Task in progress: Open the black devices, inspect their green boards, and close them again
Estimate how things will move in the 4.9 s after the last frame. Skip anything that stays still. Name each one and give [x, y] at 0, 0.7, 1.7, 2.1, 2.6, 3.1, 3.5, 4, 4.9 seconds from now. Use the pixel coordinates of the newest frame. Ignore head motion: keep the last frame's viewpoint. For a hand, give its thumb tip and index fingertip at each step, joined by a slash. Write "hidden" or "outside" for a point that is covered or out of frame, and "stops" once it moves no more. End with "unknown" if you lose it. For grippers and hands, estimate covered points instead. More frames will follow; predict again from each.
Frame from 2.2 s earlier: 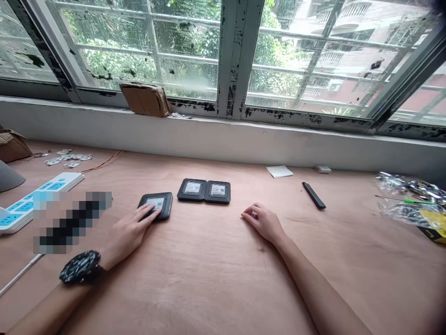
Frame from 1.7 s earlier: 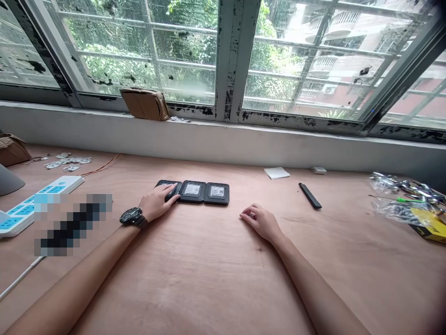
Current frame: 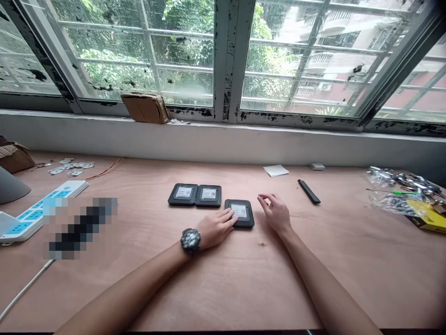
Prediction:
black square device: [239, 213] [224, 234] [223, 234] [225, 234] [226, 236] [226, 236] [228, 238] [229, 239] [235, 244]
small red-handled screwdriver: hidden hidden [254, 212] [248, 219] [253, 213] [253, 209] [245, 215] [241, 217] [228, 220]
left hand: [233, 228]/[238, 219] [217, 260]/[216, 251] [200, 227]/[207, 221] [219, 251]/[224, 226] [206, 214]/[210, 198] [209, 206]/[209, 192] [224, 254]/[227, 222] [222, 251]/[226, 219] [212, 254]/[218, 220]
right hand: [260, 198]/[259, 197] [249, 206]/[248, 206] [247, 211]/[245, 209] [243, 220]/[241, 219] [248, 215]/[246, 214] [260, 206]/[261, 201] [250, 215]/[248, 211] [243, 215]/[237, 211] [233, 215]/[231, 212]

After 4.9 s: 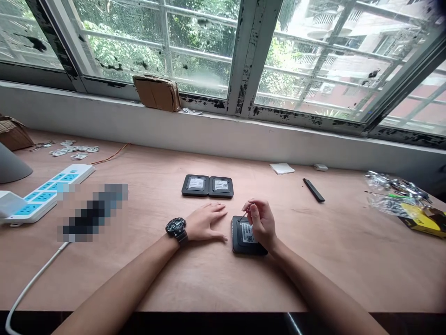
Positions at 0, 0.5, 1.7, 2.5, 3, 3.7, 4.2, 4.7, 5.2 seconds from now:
black square device: [248, 235] [248, 235] [244, 232] [243, 233] [244, 233] [243, 234] [225, 232] [214, 234] [221, 230]
black device cover with label: hidden hidden [245, 229] [244, 230] [245, 231] [245, 230] [263, 222] [260, 237] [257, 232]
small red-handled screwdriver: [247, 212] [245, 212] [286, 215] stops
left hand: [227, 244]/[231, 212] [227, 244]/[231, 214] [235, 256]/[238, 208] [236, 256]/[234, 206] [235, 257]/[235, 208] [235, 256]/[234, 206] [225, 260]/[216, 214] [205, 253]/[203, 222] [211, 250]/[209, 221]
right hand: [251, 208]/[249, 205] [253, 202]/[239, 199] [250, 222]/[253, 218] [237, 219]/[249, 217] [236, 216]/[249, 217] [237, 219]/[250, 217] [265, 212]/[268, 214] [276, 234]/[270, 238] [276, 233]/[265, 233]

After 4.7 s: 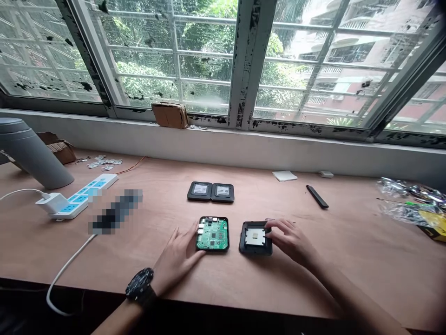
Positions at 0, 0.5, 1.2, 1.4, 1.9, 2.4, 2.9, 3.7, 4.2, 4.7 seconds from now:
black square device: [213, 234] [220, 230] [220, 231] [220, 231] [220, 231] [220, 231] [242, 233] [237, 235] stops
black device cover with label: [256, 238] [254, 234] [253, 234] [253, 234] [253, 234] [266, 229] [282, 221] [236, 232] stops
left hand: [204, 250]/[203, 222] [210, 249]/[208, 221] [204, 253]/[204, 223] [204, 254]/[204, 223] [204, 256]/[204, 224] [207, 247]/[212, 208] [220, 242]/[221, 203] [208, 208]/[209, 201] stops
right hand: [272, 235]/[267, 240] [273, 236]/[263, 235] [273, 236]/[273, 234] [273, 252]/[268, 222] [269, 261]/[265, 218] [274, 238]/[275, 208] [290, 210]/[277, 195] [227, 252]/[222, 217] stops

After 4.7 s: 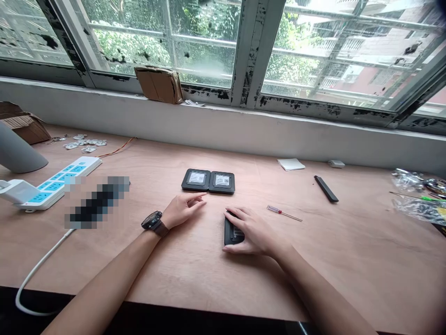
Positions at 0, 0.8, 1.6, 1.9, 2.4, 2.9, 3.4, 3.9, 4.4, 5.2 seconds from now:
small red-handled screwdriver: [283, 213] [283, 213] [283, 213] [283, 213] [283, 213] [283, 213] [283, 213] [283, 213] [272, 211] [256, 207]
left hand: [205, 203]/[207, 194] [205, 203]/[207, 195] [204, 203]/[206, 195] [204, 202]/[206, 196] [218, 218]/[222, 205] [227, 251]/[243, 244] [228, 250]/[242, 243] [217, 228]/[235, 225] [228, 236]/[231, 211] [228, 238]/[229, 208]
right hand: [226, 253]/[224, 214] [227, 251]/[224, 214] [223, 249]/[224, 215] [227, 255]/[225, 211] [259, 261]/[261, 216] [250, 261]/[250, 217] [250, 259]/[249, 218] [261, 230]/[251, 219] [271, 206]/[270, 205] [264, 201]/[254, 195]

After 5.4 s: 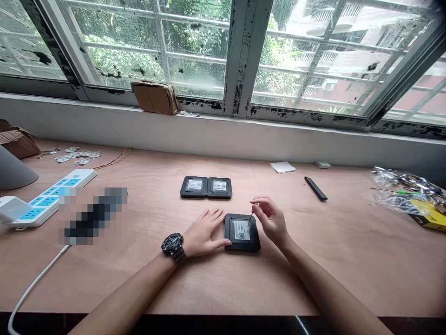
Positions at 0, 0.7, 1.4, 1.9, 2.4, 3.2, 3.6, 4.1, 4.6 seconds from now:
black square device: [194, 186] [194, 186] [194, 186] [194, 186] [194, 186] [194, 186] [194, 186] [194, 186] [220, 186]
black square device: [242, 232] [241, 235] [241, 235] [244, 234] [237, 228] [170, 215] [168, 185] [185, 184] [196, 185]
small red-handled screwdriver: [254, 210] [238, 210] [242, 208] hidden hidden hidden hidden hidden hidden
left hand: [230, 245]/[229, 214] [210, 215]/[212, 209] [212, 216]/[215, 213] [219, 234]/[235, 224] [239, 243]/[245, 229] [181, 227]/[178, 208] [174, 190]/[174, 182] [196, 190]/[191, 181] [220, 190]/[215, 181]
right hand: [254, 207]/[251, 205] [243, 201]/[242, 201] [244, 202]/[246, 200] [258, 202]/[258, 202] [253, 206]/[252, 206] [256, 205]/[256, 206] stops

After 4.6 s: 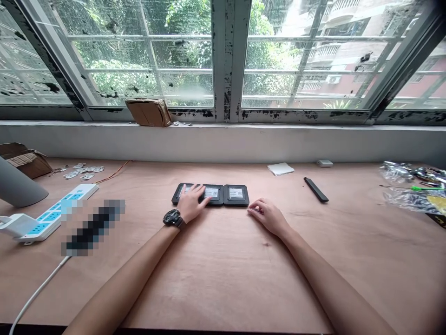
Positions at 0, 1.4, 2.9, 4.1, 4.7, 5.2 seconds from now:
black square device: [212, 194] [186, 194] stops
black square device: [236, 195] [227, 237] [233, 242] [232, 246] stops
black square device: [186, 194] [210, 195] stops
small red-handled screwdriver: hidden [263, 201] [249, 216] [227, 218] [224, 218] hidden
left hand: [212, 197]/[209, 188] [217, 251]/[220, 233] [225, 246]/[225, 221] [207, 223]/[209, 216] [206, 222]/[209, 217] [219, 266]/[224, 219]
right hand: [250, 209]/[250, 210] [257, 200]/[257, 199] [255, 210]/[253, 208] [229, 209]/[227, 212] [228, 210]/[220, 199] [256, 217]/[252, 214]

